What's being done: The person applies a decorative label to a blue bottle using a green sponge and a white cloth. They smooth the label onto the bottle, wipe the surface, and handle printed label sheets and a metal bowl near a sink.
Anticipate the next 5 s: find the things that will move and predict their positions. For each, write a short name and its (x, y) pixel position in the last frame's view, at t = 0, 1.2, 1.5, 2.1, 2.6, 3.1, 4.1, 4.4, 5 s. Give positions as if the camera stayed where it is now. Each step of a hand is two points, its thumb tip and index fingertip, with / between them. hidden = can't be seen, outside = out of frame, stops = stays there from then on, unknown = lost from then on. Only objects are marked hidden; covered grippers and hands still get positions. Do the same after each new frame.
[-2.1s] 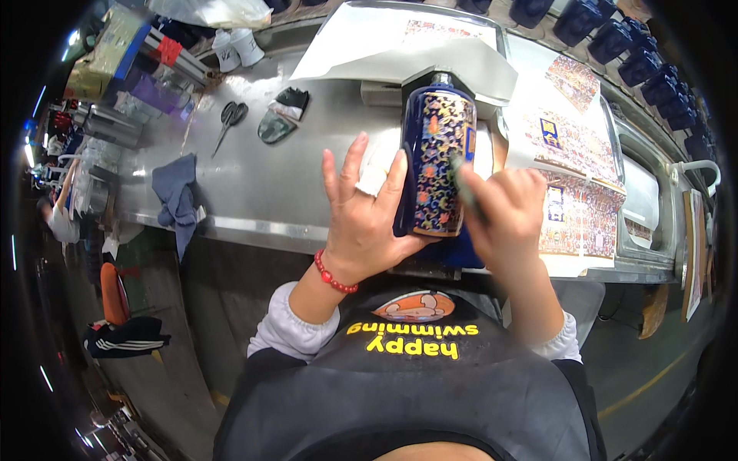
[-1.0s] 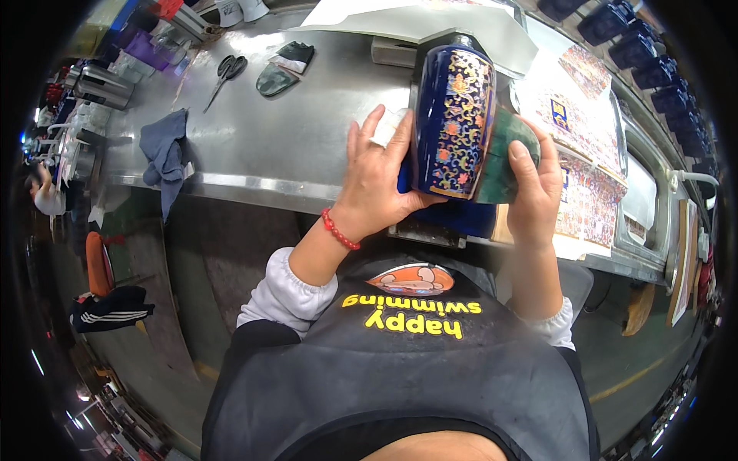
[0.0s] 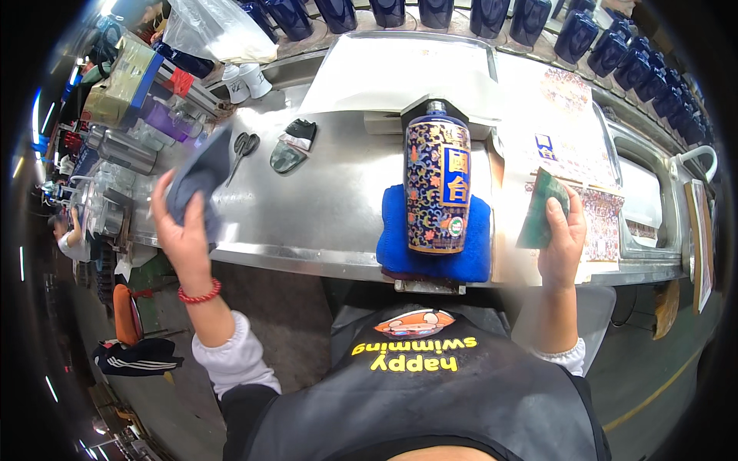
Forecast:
blue ceramic bottle: (437, 181) (437, 181) (437, 181) (438, 180) (425, 159) (433, 162) (434, 151) (436, 181) (432, 179)
flat green scraper sponge: (542, 207) hidden hidden (490, 224) (498, 235) (504, 245) (537, 230) (516, 240) (453, 260)
gray-blue wiping cloth: (201, 179) (332, 144) (338, 156) (361, 154) (471, 175) (466, 209) (467, 186) (306, 155) (273, 188)
left hand: (198, 196)/(176, 180) (302, 173)/(303, 137) (317, 185)/(319, 154) (381, 188)/(361, 147) (450, 249)/(485, 225) (459, 254)/(481, 225) (453, 236)/(468, 201) (266, 194)/(239, 170) (420, 248)/(406, 189)
right hand: (552, 201)/(550, 179) (498, 255)/(528, 206) (461, 243)/(513, 194) (447, 248)/(501, 186) (451, 245)/(503, 188) (472, 267)/(520, 201) (530, 231)/(542, 200) (508, 237)/(517, 224) (469, 260)/(459, 249)

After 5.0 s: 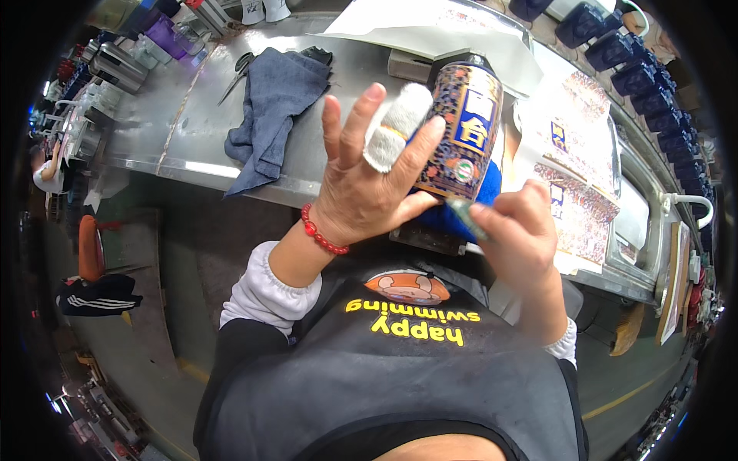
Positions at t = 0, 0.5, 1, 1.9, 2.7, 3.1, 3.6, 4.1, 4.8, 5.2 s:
flat green scraper sponge: (465, 217) (462, 234) (513, 196) (536, 206) hidden hidden hidden hidden hidden hidden
gray-blue wiping cloth: (273, 109) (273, 109) (273, 109) (468, 90) (248, 125) stops
floral patterned decal label: (585, 97) (585, 97) (585, 97) (585, 97) (585, 97) (582, 100) (576, 104) (585, 97) (610, 73) (562, 102)
left hand: (426, 199)/(435, 129) (438, 206)/(411, 129) (485, 202)/(467, 106) (442, 120)/(454, 105) (327, 177)/(320, 162) (335, 167)/(329, 156) (339, 167)/(334, 156) (343, 165)/(340, 155) (374, 172)/(368, 159) (422, 214)/(404, 148)
right hand: (479, 221)/(477, 205) (474, 223)/(474, 202) (511, 189)/(516, 186) (540, 198)/(543, 196) (611, 120)/(612, 111) (586, 122)/(586, 111) (592, 101)/(599, 92) (596, 88)/(603, 86) (622, 46)/(629, 58) (577, 107)/(582, 110)

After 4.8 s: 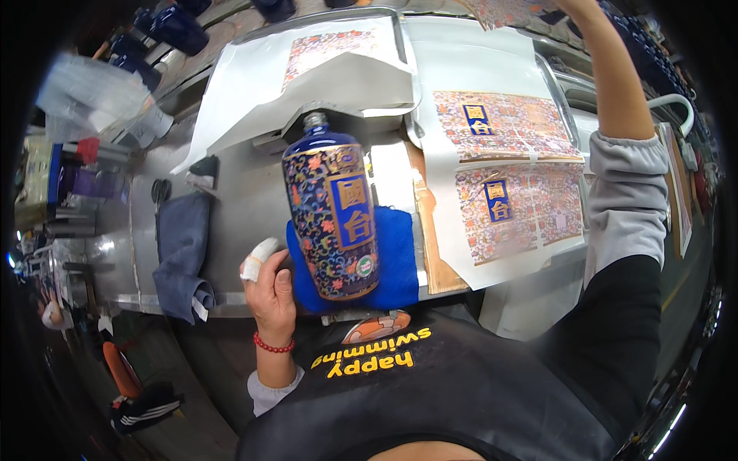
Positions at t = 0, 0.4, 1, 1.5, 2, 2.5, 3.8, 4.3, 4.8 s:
blue ceramic bottle: (331, 213) (341, 210) (349, 198) (357, 194) (357, 194) (357, 194) (345, 197) (379, 179) (403, 175)
floral patterned decal label: (507, 12) (474, 65) (443, 70) (340, 373) (324, 243) (330, 217) (318, 228) (281, 241) (234, 244)
left hand: (286, 272)/(282, 253) (346, 289)/(300, 238) (352, 275)/(303, 223) (238, 363)/(314, 223) (297, 177)/(302, 190) (301, 162)/(304, 162) (349, 280)/(303, 178) (324, 282)/(287, 216) (345, 274)/(305, 201)
right hand: outside (498, 57)/(506, 57) (515, 18)/(532, 12) (391, 229)/(437, 201) (364, 174)/(387, 157) (375, 134)/(377, 146) (391, 165)/(385, 165) (410, 162)/(398, 157) (423, 160)/(409, 149)

